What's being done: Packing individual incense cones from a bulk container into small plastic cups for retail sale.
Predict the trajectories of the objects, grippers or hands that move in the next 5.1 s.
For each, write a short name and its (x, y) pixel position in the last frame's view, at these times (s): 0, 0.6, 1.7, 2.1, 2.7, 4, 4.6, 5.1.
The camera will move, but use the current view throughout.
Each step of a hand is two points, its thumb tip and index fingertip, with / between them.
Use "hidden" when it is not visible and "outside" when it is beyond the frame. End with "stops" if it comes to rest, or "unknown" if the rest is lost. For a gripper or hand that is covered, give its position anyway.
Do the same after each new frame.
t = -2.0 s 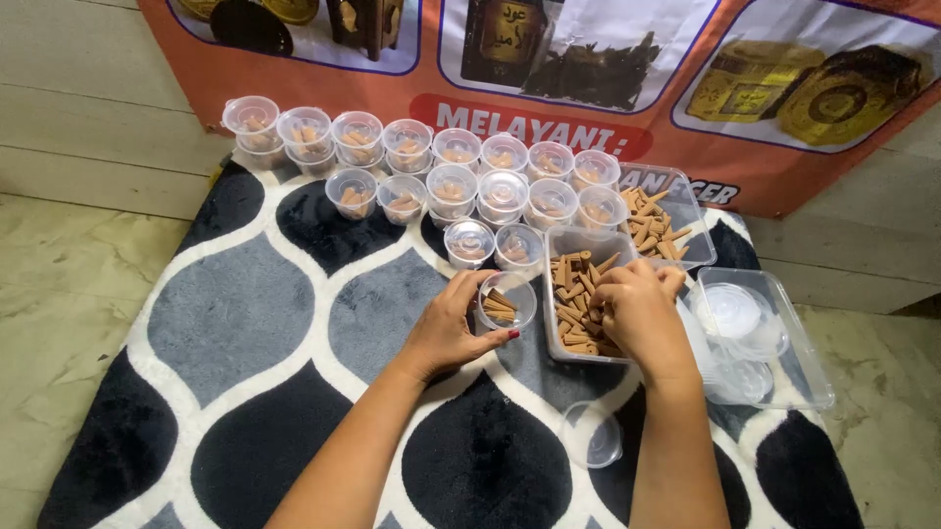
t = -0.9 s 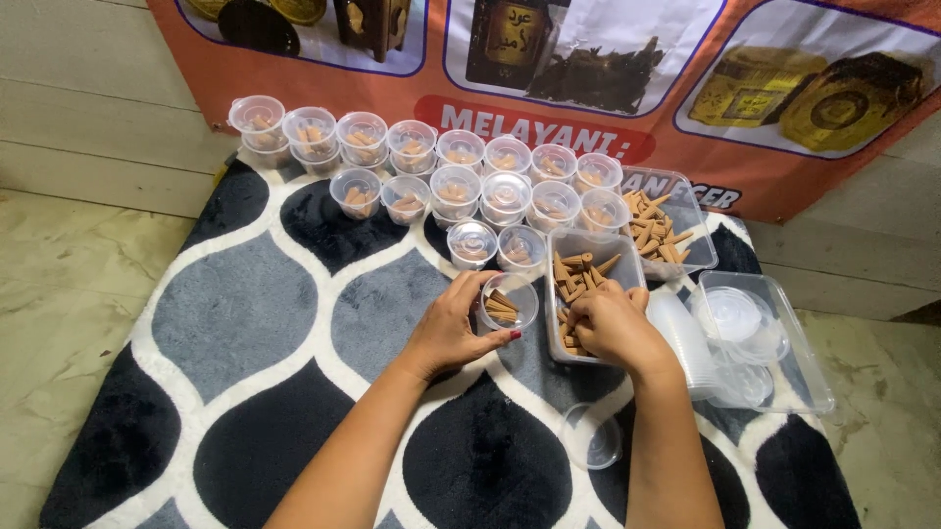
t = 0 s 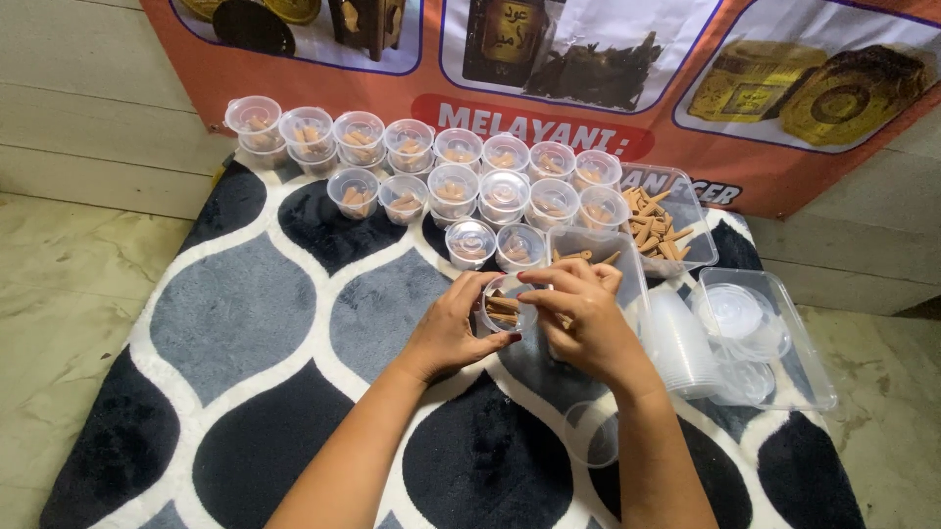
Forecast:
small clear plastic cup with incense cones: (507, 306) (509, 307) (508, 307) (506, 308) (506, 305) (496, 294) (473, 290) (478, 291)
round clear plastic lid: (593, 432) (593, 432) (593, 432) (593, 432) (594, 426) (505, 332) (473, 287) (477, 287)
left hand: (518, 339)/(504, 277) (519, 338)/(503, 278) (516, 340)/(505, 279) (515, 340)/(503, 279) (516, 337)/(502, 276) (509, 325)/(487, 261) (482, 326)/(479, 262) (458, 316)/(482, 260)
right hand: (541, 308)/(524, 312) (562, 325)/(557, 322) (530, 324)/(525, 332) (585, 370)/(575, 352) (580, 453)/(597, 412) (518, 333)/(521, 315) (500, 282)/(494, 261) (504, 279)/(494, 266)

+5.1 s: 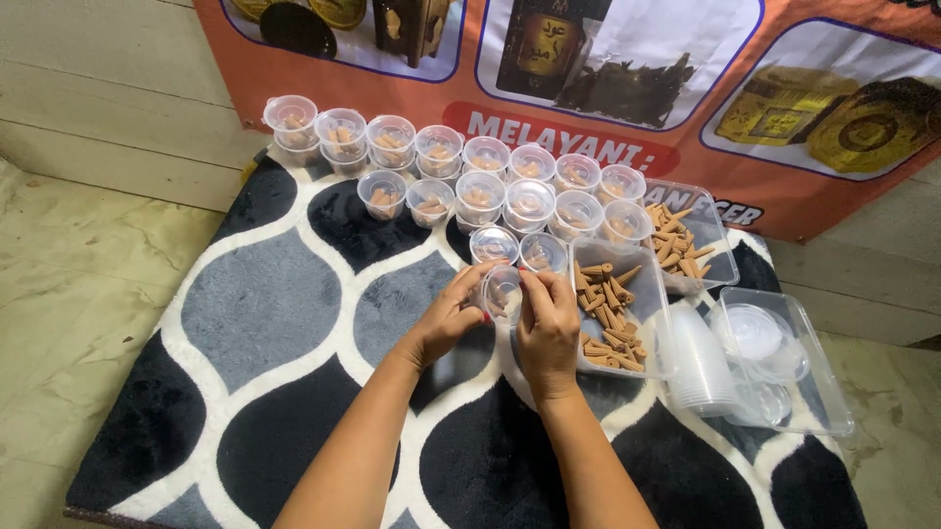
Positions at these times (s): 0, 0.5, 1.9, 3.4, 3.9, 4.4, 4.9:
small clear plastic cup with incense cones: (503, 295) (498, 295) (493, 295) (491, 311) (508, 293) stops
round clear plastic lid: (503, 291) (499, 291) (494, 291) (492, 308) (509, 288) stops
left hand: (483, 318)/(507, 265) (487, 288)/(512, 265) (501, 283)/(497, 253) (493, 287)/(499, 285) (492, 291)/(484, 271) (490, 289)/(485, 270) (500, 302)/(500, 268)
right hand: (528, 285)/(519, 271) (524, 283)/(514, 274) (509, 291)/(513, 266) (495, 301)/(498, 288) (520, 291)/(527, 285) stops

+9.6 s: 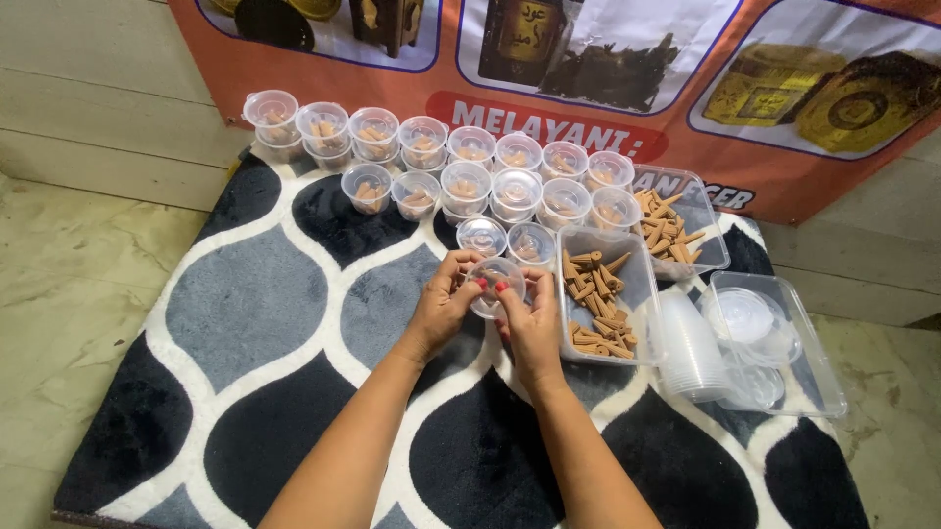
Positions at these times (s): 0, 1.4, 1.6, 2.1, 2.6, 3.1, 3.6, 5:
left hand: (486, 283)/(486, 263) (483, 277)/(476, 260) (477, 272)/(485, 261) (503, 294)/(480, 263) (505, 290)/(477, 262) (472, 262)/(480, 258) (506, 303)/(490, 251) (476, 271)/(485, 256)
right hand: (497, 280)/(510, 275) (512, 279)/(517, 269) (493, 289)/(501, 271) (513, 277)/(497, 269) (512, 279)/(496, 266) (511, 278)/(496, 265) (524, 277)/(512, 264) (474, 292)/(498, 266)

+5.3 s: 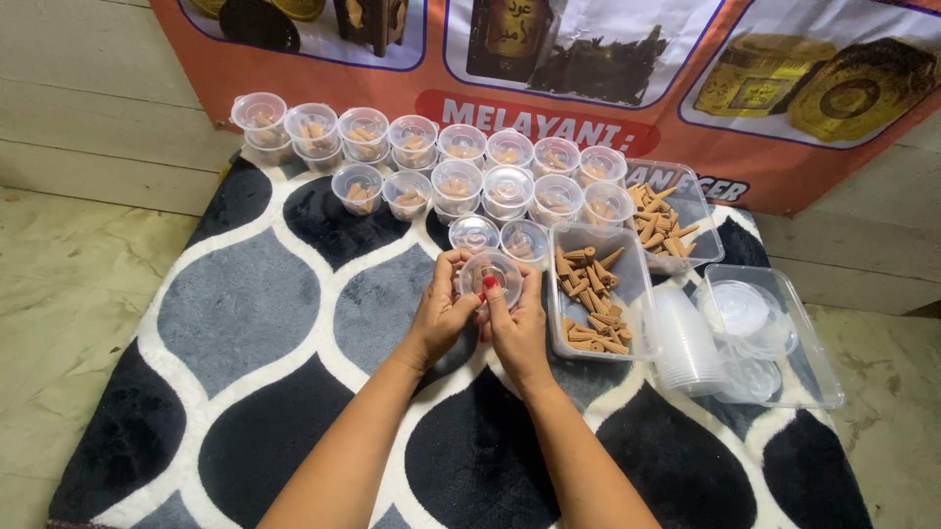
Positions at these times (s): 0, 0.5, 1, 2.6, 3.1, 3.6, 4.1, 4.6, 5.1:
round clear plastic lid: (490, 279) (487, 289) (486, 283) (473, 289) (473, 289) (475, 286) (503, 277) (486, 285) (487, 281)
left hand: (478, 302)/(474, 263) (476, 275)/(472, 271) (497, 292)/(485, 256) unknown
right hand: (488, 281)/(498, 270) (511, 270)/(494, 277) (513, 279)/(502, 270) (473, 282)/(484, 260) (469, 284)/(482, 262) (474, 280)/(483, 259) (518, 280)/(511, 246) (497, 280)/(498, 267) (498, 294)/(511, 277)

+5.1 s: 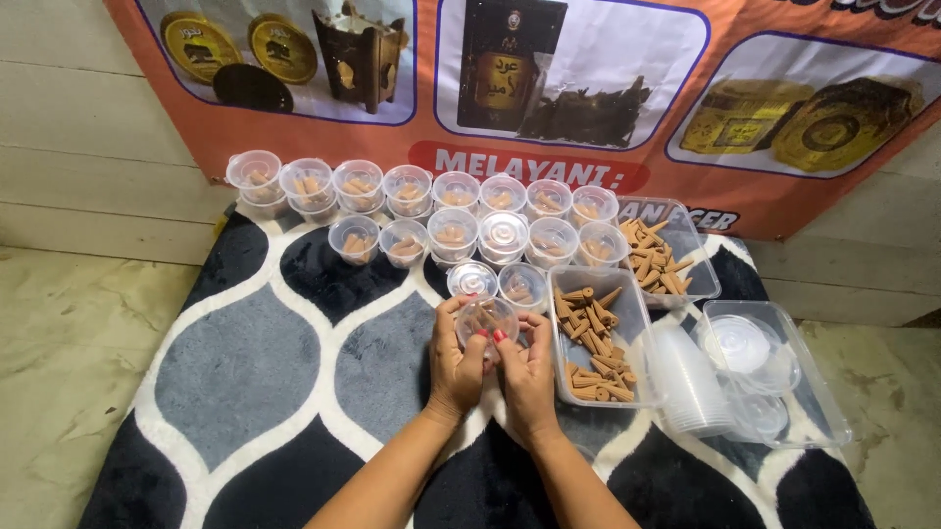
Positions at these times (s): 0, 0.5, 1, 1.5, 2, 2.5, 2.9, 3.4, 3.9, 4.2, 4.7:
left hand: (476, 337)/(471, 305) (492, 337)/(474, 302) (482, 339)/(465, 312) (480, 334)/(477, 305) (475, 330)/(474, 310) (470, 331)/(473, 307) (477, 331)/(481, 307) (481, 333)/(479, 309) (476, 334)/(478, 311) (490, 347)/(484, 307) (501, 356)/(473, 298)
right hand: (499, 339)/(511, 321) (503, 336)/(517, 311) (500, 333)/(514, 311) (498, 336)/(513, 311) (493, 337)/(510, 323) (505, 330)/(516, 327) (497, 339)/(509, 310) (503, 332)/(514, 325) (497, 335)/(512, 319) (509, 329)/(518, 312) (517, 323)/(515, 326)

